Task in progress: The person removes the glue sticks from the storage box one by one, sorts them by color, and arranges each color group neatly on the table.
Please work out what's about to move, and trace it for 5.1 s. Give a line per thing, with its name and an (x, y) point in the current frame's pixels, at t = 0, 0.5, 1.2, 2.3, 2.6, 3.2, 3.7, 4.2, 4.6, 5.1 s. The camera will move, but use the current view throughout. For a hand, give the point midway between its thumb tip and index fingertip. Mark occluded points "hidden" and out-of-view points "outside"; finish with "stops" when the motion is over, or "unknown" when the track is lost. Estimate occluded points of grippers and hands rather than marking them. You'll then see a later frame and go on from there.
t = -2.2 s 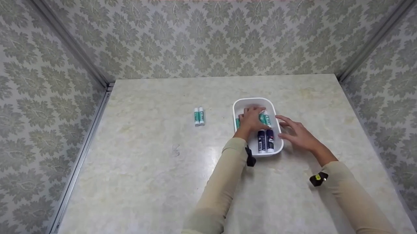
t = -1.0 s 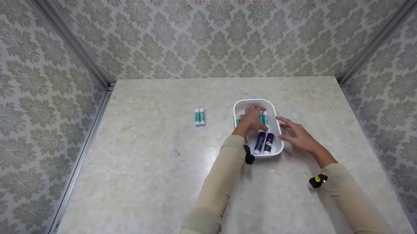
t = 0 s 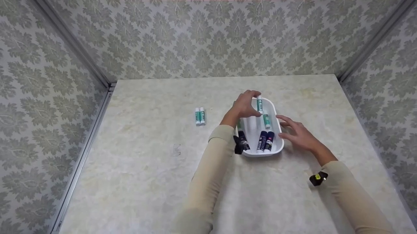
green and white glue stick: (259, 105) (247, 103) (222, 102) (192, 112) (192, 115) (193, 116) (194, 116) (189, 117) stops
left hand: (257, 103) (244, 101) (220, 101) (190, 110) (189, 113) (190, 115) (191, 115) (192, 112) (198, 109) (214, 105)

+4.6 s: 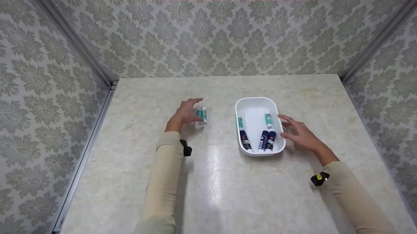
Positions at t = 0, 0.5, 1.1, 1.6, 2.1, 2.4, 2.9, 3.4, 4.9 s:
left hand: (200, 108) (216, 104) (236, 103) (250, 103) (257, 107) (263, 111) (265, 116) (264, 117) (262, 117)

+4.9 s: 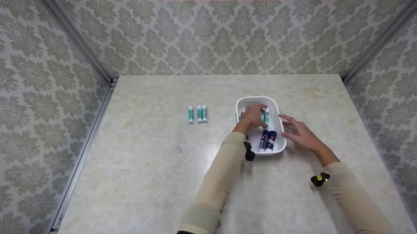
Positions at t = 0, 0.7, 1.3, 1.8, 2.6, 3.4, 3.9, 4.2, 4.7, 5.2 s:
green and white glue stick: (267, 116) (265, 112) (261, 105) (244, 99) (215, 96) (191, 100) (188, 109) (187, 112) stops
left hand: (263, 116) (261, 111) (257, 104) (241, 98) (212, 95) (188, 99) (185, 108) (185, 111) (186, 113) (188, 114)

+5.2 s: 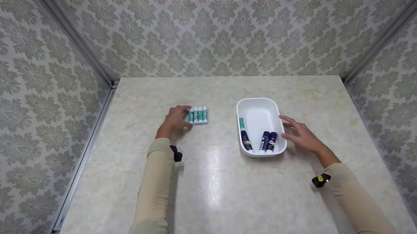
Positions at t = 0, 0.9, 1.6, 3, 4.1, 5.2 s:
left hand: (188, 115) (189, 114) (197, 106) (248, 109) (264, 111) (264, 112)

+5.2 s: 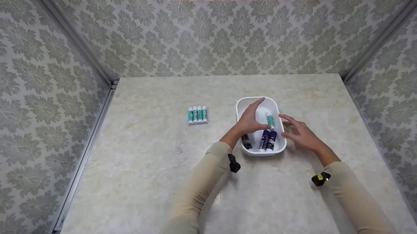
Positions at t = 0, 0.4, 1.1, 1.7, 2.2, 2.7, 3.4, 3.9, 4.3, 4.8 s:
green and white glue stick: (270, 120) (270, 120) (270, 120) (271, 120) (270, 120) (271, 120) (269, 120) (268, 119) (269, 118) (267, 111)
left hand: (263, 111) (265, 110) (268, 115) (268, 119) (267, 118) (266, 118) (266, 119) (265, 118) (265, 117) (264, 110)

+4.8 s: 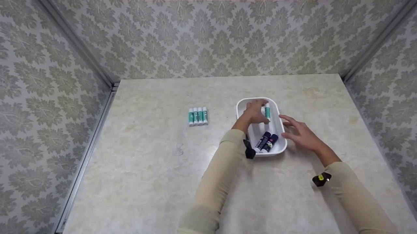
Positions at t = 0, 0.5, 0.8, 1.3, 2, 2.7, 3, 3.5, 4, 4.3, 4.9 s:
green and white glue stick: (267, 112) (259, 106) (251, 104) (232, 101) (207, 103) (188, 108) (186, 114) stops
left hand: (264, 111) (257, 105) (248, 103) (230, 100) (205, 102) (186, 107) (184, 112) (183, 114) (183, 116) (183, 116) (186, 111)

